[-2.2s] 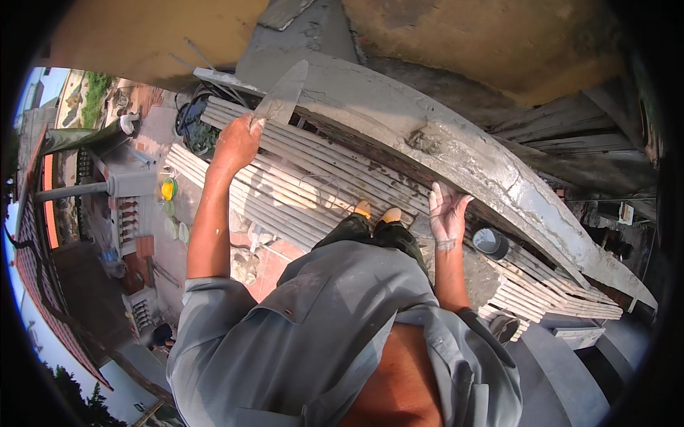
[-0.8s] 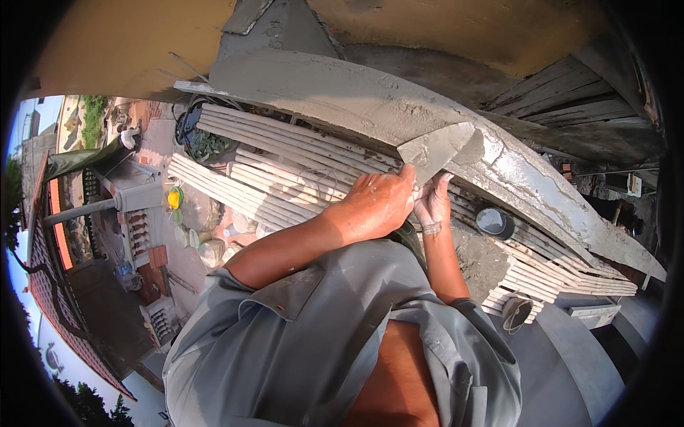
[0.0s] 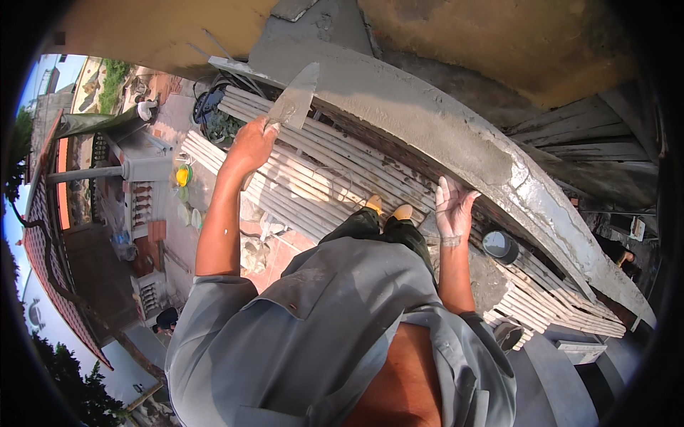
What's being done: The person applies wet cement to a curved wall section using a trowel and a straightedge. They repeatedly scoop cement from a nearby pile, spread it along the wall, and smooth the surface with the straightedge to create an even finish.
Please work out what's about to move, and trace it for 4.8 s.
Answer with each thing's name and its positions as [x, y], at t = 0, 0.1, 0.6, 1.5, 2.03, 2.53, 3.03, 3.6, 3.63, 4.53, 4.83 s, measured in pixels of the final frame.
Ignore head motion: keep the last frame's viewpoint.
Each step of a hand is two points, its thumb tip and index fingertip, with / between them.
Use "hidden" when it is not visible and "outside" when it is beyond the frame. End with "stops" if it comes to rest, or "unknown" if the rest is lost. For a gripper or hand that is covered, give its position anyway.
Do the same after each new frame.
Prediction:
pointed steel trowel with wooden handle: [284, 112] [269, 111] [372, 114] [434, 161] [521, 215] [392, 111] [461, 200] [479, 197] [469, 184] [213, 87] [237, 104]
left hand: [274, 127]/[268, 122] [264, 126]/[261, 128] [361, 128]/[350, 115] [424, 171]/[422, 177] [510, 225]/[505, 206] [374, 126]/[369, 114] [443, 211]/[440, 208] [468, 220]/[459, 203] [454, 208]/[445, 191] [211, 96]/[208, 96] [231, 120]/[229, 113]
right hand: [478, 192]/[454, 175] [478, 192]/[454, 175] [475, 193]/[451, 175] [469, 189]/[449, 174] [462, 189]/[453, 179] [469, 189]/[449, 176] [464, 186]/[454, 178] [467, 194]/[448, 179] [466, 193]/[448, 179] [486, 198]/[470, 182] [488, 198]/[473, 183]

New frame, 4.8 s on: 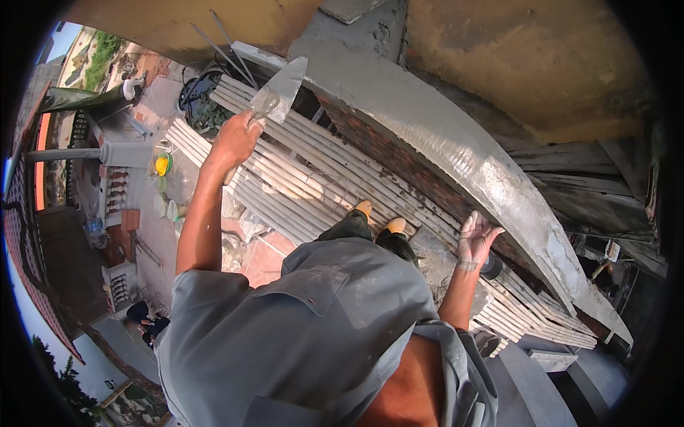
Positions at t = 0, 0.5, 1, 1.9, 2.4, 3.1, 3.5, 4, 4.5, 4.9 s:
pointed steel trowel with wooden handle: [269, 105] [359, 105] [379, 134] [376, 150] [446, 216] [455, 219] [464, 268] [473, 286] [461, 323] [421, 316]
left hand: [261, 123]/[256, 113] [320, 165]/[319, 140] [350, 156]/[344, 141] [342, 153]/[340, 153] [413, 219]/[416, 203] [418, 219]/[421, 215] [439, 263]/[444, 258] [459, 291]/[462, 281] [451, 307]/[453, 296] [384, 251]/[378, 244]
right hand: [503, 231]/[489, 214] [502, 230]/[488, 214] [502, 230]/[486, 213] [496, 227]/[474, 208] [495, 222]/[480, 208] [491, 225]/[481, 213] [442, 244]/[445, 237] [444, 289]/[447, 276] [442, 323]/[444, 319] [417, 311]/[411, 309]

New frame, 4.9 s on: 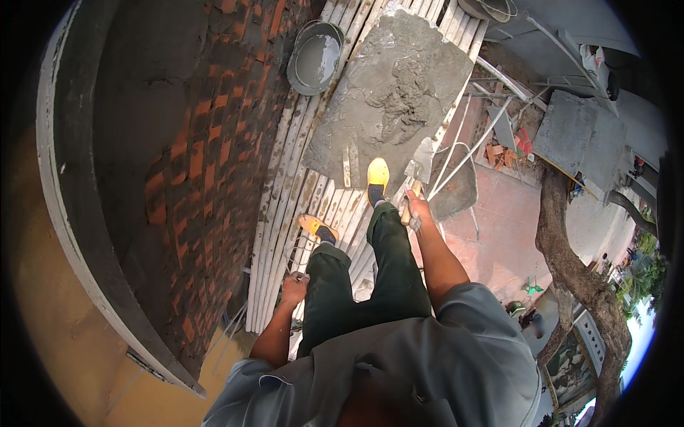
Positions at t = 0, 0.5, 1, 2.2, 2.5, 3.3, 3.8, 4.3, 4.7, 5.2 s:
pointed steel trowel with wooden handle: [420, 171] [412, 140] [439, 111] hidden [67, 340] [117, 339] [59, 265] [57, 64] [34, 137] [129, 338]
left hand: [308, 277]/[305, 279] [314, 278]/[313, 287] [325, 275]/[324, 281] [163, 328]/[179, 321] [169, 330]/[185, 324] stops
right hand: [407, 186]/[407, 190] [403, 141]/[404, 149] [426, 132]/[427, 134] unknown

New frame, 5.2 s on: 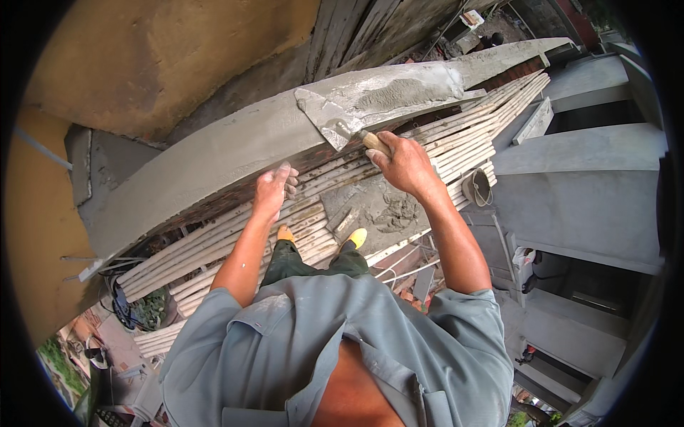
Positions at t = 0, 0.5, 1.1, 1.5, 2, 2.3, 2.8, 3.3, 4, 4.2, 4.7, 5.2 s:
pointed steel trowel with wooden handle: [340, 126] [421, 113] [492, 114] [471, 102] [342, 127] [240, 209] [428, 191] [406, 132] [404, 119] [406, 117] [428, 115] [464, 130]
long metal straightedge: [280, 162] [280, 162] [280, 162] [280, 162] [280, 162] [280, 162] [280, 162] [284, 146] [284, 150] [286, 148] [295, 148] [296, 171]
left hand: [287, 164]/[295, 175] [284, 163]/[292, 175] [278, 164]/[286, 173] [280, 162]/[288, 172] [286, 162]/[294, 174] [284, 163]/[290, 172] [244, 177]/[260, 178] [157, 217]/[173, 211] [146, 219]/[161, 218] [145, 219]/[162, 220] [172, 206]/[185, 207] [229, 205]/[237, 206]
right hand: [375, 154]/[380, 139] [439, 147]/[447, 139] [495, 134]/[498, 138] [480, 122]/[479, 128] [373, 158]/[381, 149] [287, 227]/[288, 203] [401, 194]/[405, 192] [375, 129]/[375, 135] [370, 120]/[376, 126] [372, 119]/[379, 123] [401, 113]/[402, 120] [442, 125]/[439, 127]

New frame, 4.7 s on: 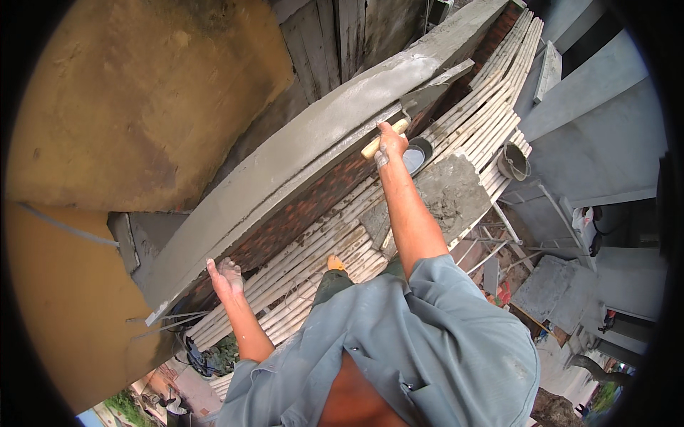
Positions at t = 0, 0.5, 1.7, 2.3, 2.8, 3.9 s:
pointed steel trowel with wooden handle: [409, 112] [457, 111] [427, 172] [434, 196] [529, 215] hidden
long metal straightedge: [299, 186] [311, 204] [269, 253] [230, 201] [519, 133] [596, 250]
left hand: [207, 260]/[220, 259] [250, 250]/[260, 250] [206, 301]/[210, 296] [202, 232]/[192, 213] [447, 206]/[438, 179] [539, 252]/[542, 230]
right hand: [380, 121]/[388, 127] [434, 115]/[433, 118] [408, 172]/[406, 172] [411, 209]/[414, 210] [524, 231]/[528, 220] [648, 256]/[646, 244]

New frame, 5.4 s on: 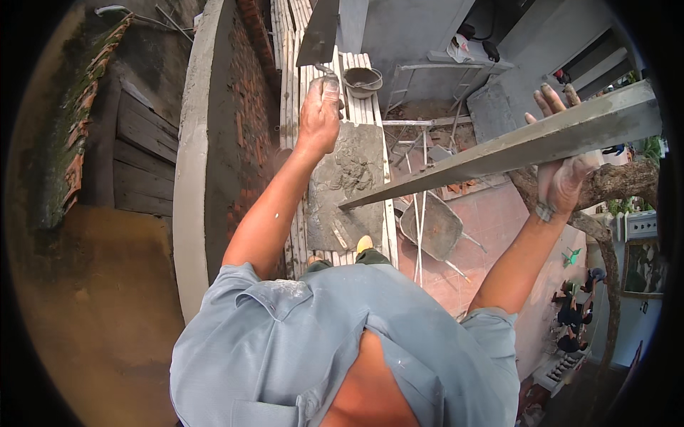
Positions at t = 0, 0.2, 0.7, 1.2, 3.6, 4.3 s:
pointed steel trowel with wooden handle: [320, 51] [321, 145] [355, 200] [451, 129] [331, 209] [400, 213]
long metal straightedge: [476, 162] [482, 159] [473, 143] [512, 107] [454, 251] [474, 253]
left hand: [335, 84]/[337, 87] [333, 172]/[321, 166] [348, 211]/[340, 215] [421, 153]/[411, 157] [330, 212]/[324, 213] [393, 238]/[387, 231]
right hand: [598, 169]/[564, 92] [621, 158]/[585, 95] [608, 123]/[574, 65] [596, 89]/[569, 51] [633, 212]/[634, 217] [640, 232]/[636, 242]

